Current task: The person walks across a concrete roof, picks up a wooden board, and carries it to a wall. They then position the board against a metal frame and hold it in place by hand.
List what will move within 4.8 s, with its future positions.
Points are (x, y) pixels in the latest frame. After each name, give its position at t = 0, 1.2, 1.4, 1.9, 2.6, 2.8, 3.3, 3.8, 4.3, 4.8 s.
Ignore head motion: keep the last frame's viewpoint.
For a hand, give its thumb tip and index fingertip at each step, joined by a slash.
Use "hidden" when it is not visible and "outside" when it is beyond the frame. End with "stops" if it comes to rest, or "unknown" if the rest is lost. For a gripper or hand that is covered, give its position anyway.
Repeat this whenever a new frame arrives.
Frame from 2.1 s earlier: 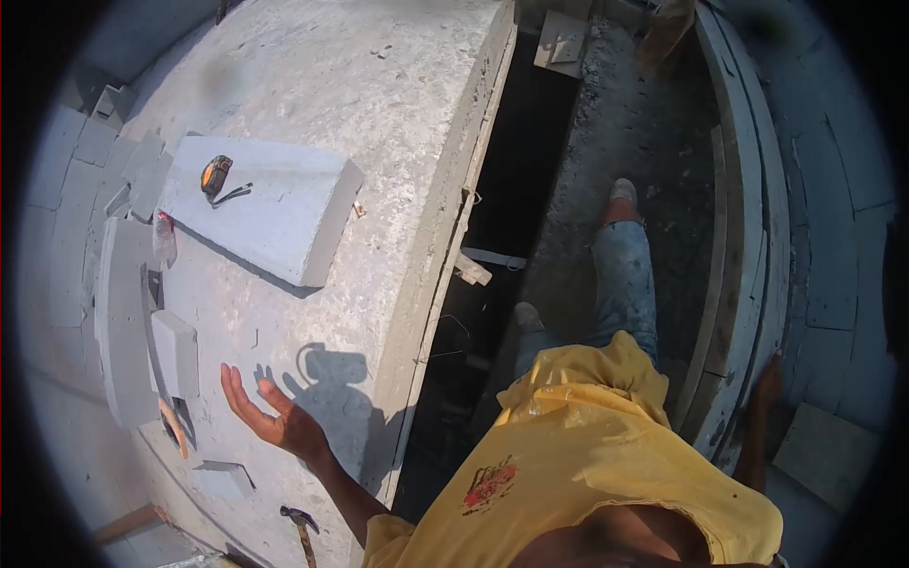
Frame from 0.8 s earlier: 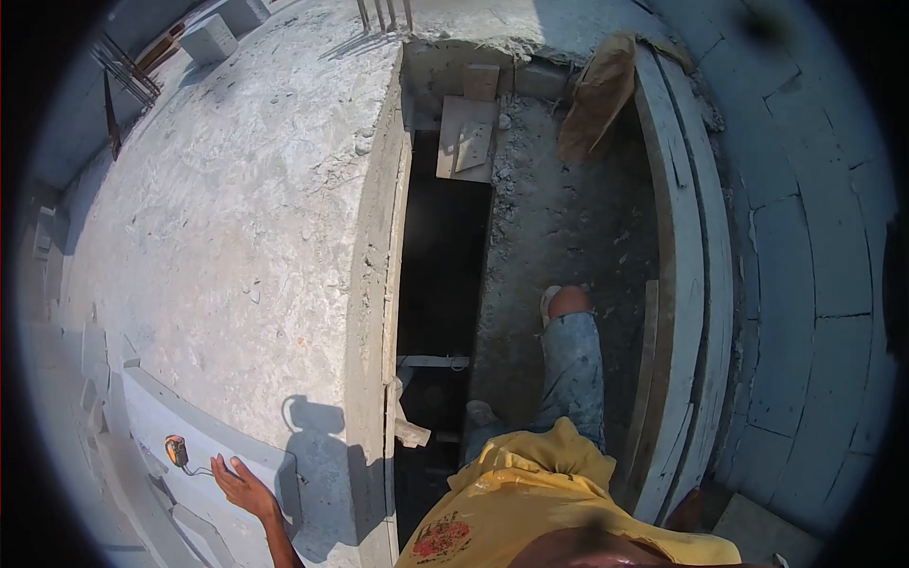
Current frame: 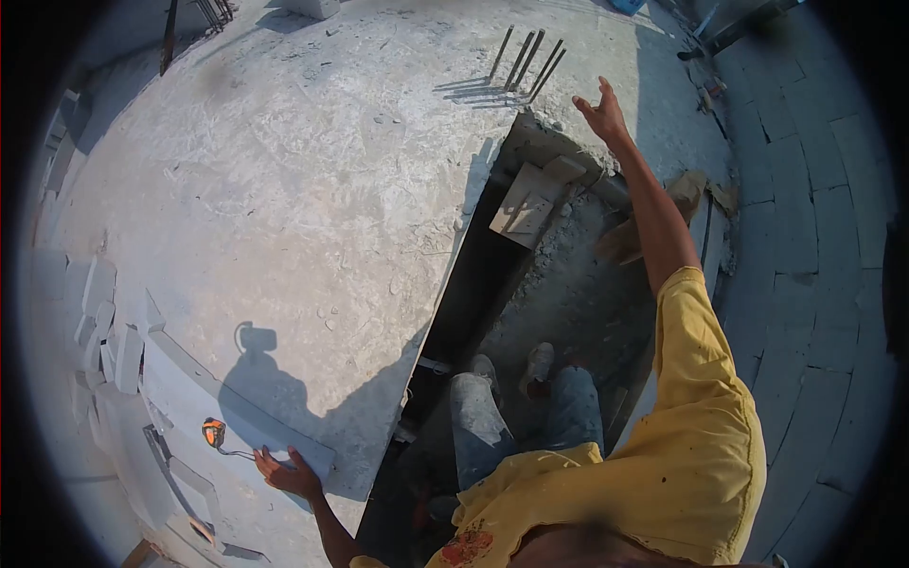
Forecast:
left hand: (286, 448)/(261, 448) (281, 455)/(257, 453) (283, 459)/(256, 458) (286, 457)/(260, 456) outside unknown
right hand: (573, 96)/(603, 78) outside (208, 131)/(205, 46) (251, 105)/(193, 48) (65, 360)/(65, 386) unknown

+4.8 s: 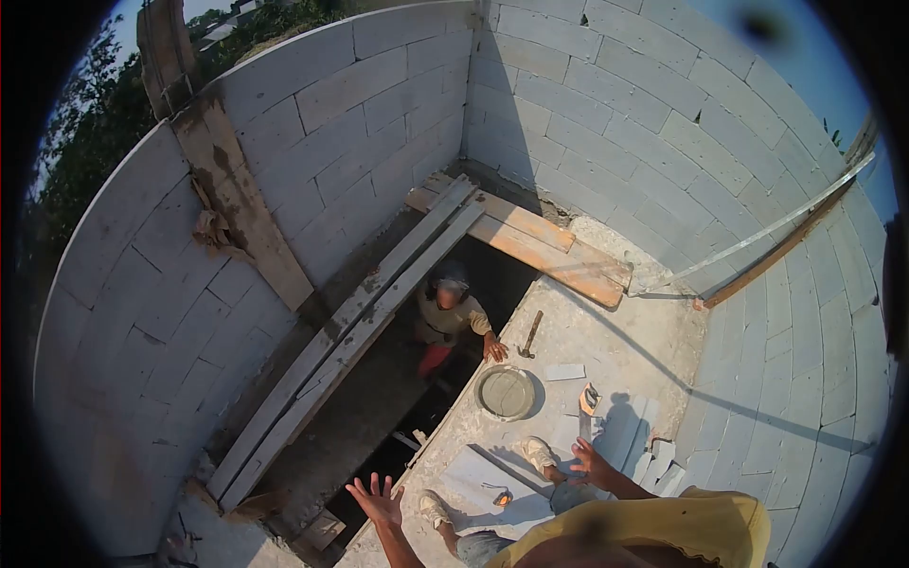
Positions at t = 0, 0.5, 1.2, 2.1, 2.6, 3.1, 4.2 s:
left hand: (353, 491)/(360, 482) (276, 505)/(239, 489) unknown
right hand: (571, 451)/(579, 442) (579, 489)/(569, 447) (620, 251)/(631, 221) (639, 348)/(661, 318) (622, 505)/(647, 470) (679, 422)/(697, 390) unknown

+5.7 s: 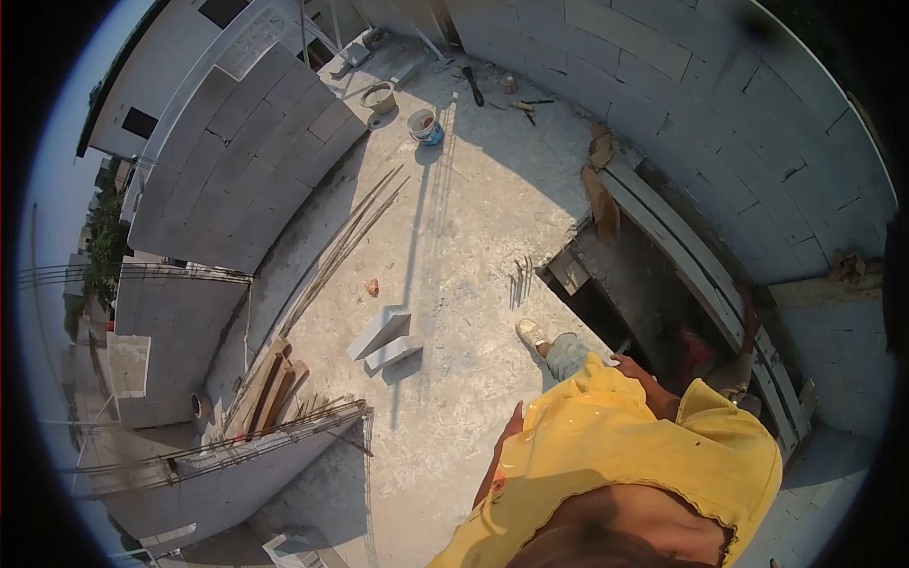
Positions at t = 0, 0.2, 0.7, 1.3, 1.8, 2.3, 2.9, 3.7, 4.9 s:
left hand: (527, 399)/(514, 397) (431, 332)/(432, 333) (376, 344)/(382, 358) (286, 194)/(293, 210) (334, 128)/(346, 148) (352, 69)/(349, 77) (388, 42)/(385, 58) (384, 24)/(383, 37) (364, 16)/(359, 25)
right hand: (605, 370)/(609, 357) (578, 338)/(579, 323) (478, 275)/(487, 265) (433, 204)/(441, 207) (435, 108)/(445, 105) (437, 109)/(449, 111) (463, 37)/(469, 37) (460, 24)/(465, 25) (412, 17)/(413, 19)

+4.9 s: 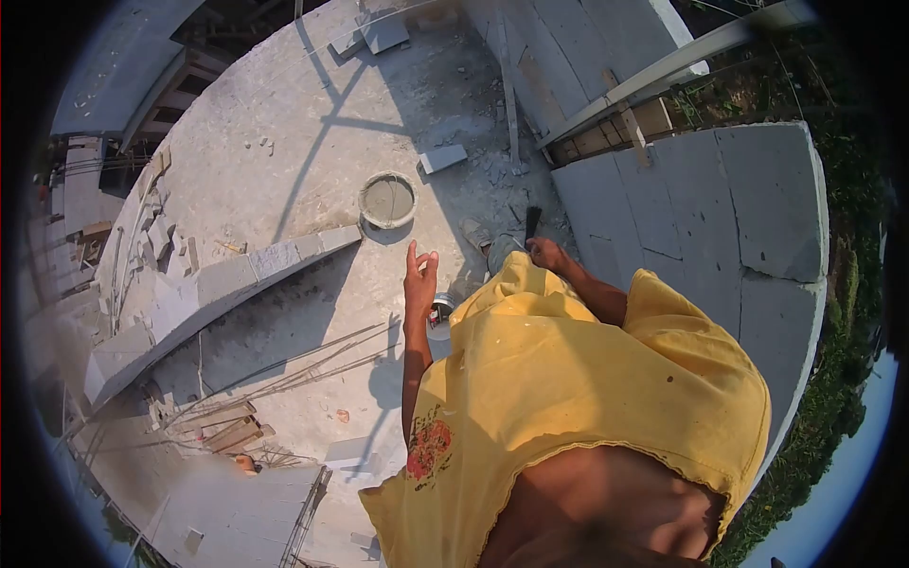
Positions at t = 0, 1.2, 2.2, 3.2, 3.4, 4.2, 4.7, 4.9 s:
left hand: (434, 257)/(411, 244) (373, 415)/(369, 393) (485, 381)/(498, 373) (510, 433)/(501, 447) (510, 420)/(497, 433) (379, 402)/(372, 416) (351, 459)/(359, 467) (351, 481)/(359, 488)
right hand: (528, 253)/(526, 241) (405, 192)/(391, 191) (430, 271)/(417, 282) (406, 321)/(384, 318) (386, 330)/(361, 320) (261, 356)/(240, 341) (244, 389)/(226, 375) (248, 398)/(230, 384)

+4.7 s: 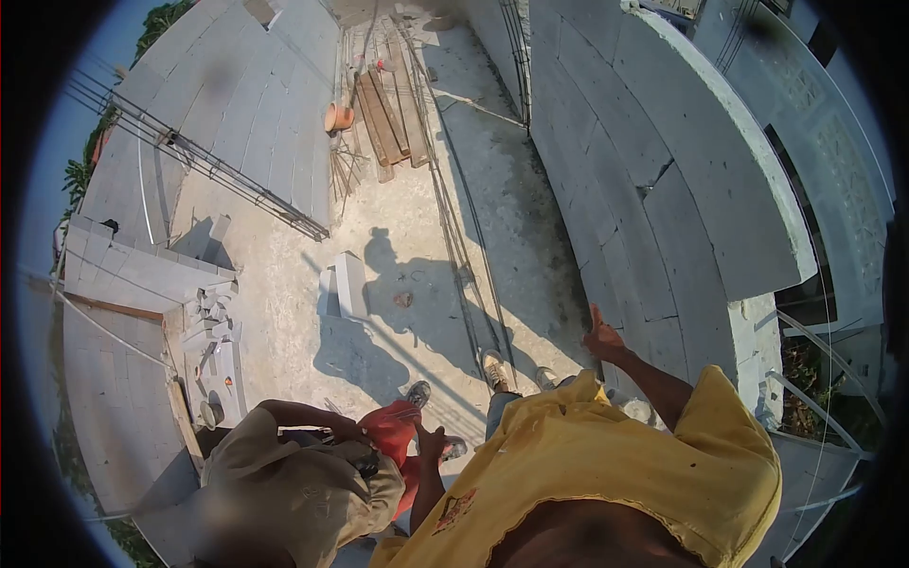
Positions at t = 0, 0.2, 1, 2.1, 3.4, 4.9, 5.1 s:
left hand: (442, 428)/(415, 419) (395, 404)/(371, 397) (349, 278)/(325, 283) (324, 180)/(340, 202) (402, 37)/(412, 50) (352, 34)/(360, 43) (363, 40)/(369, 47)
right hand: (585, 340)/(599, 305) (571, 340)/(586, 305) (548, 253)/(560, 220) (419, 159)/(432, 162) (431, 9)/(431, 8) (369, 7)/(370, 9) (358, 27)/(360, 29)

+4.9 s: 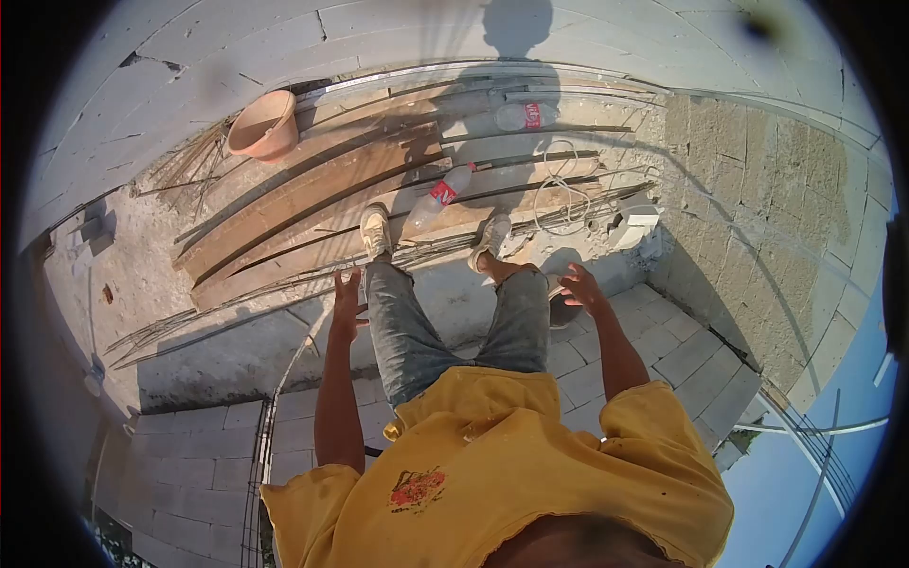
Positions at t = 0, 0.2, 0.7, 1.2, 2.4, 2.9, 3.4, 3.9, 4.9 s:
cement-stained wooden board: (409, 104) (409, 104) (421, 115) (414, 111) (409, 49) (170, 265) (91, 368) (91, 376) (79, 376)
left hand: (356, 271)/(338, 273) (387, 256)/(364, 262) (416, 253)/(399, 269) (418, 244)/(399, 262) (411, 297)/(399, 304) (368, 414)/(370, 406) (382, 492)/(394, 480) (221, 539)/(230, 547) (155, 531)/(144, 544)
right hand: (561, 277)/(569, 262) (535, 193)/(541, 186) (476, 106)/(494, 103) (469, 100)/(478, 108) (532, 15)/(535, 3) unknown

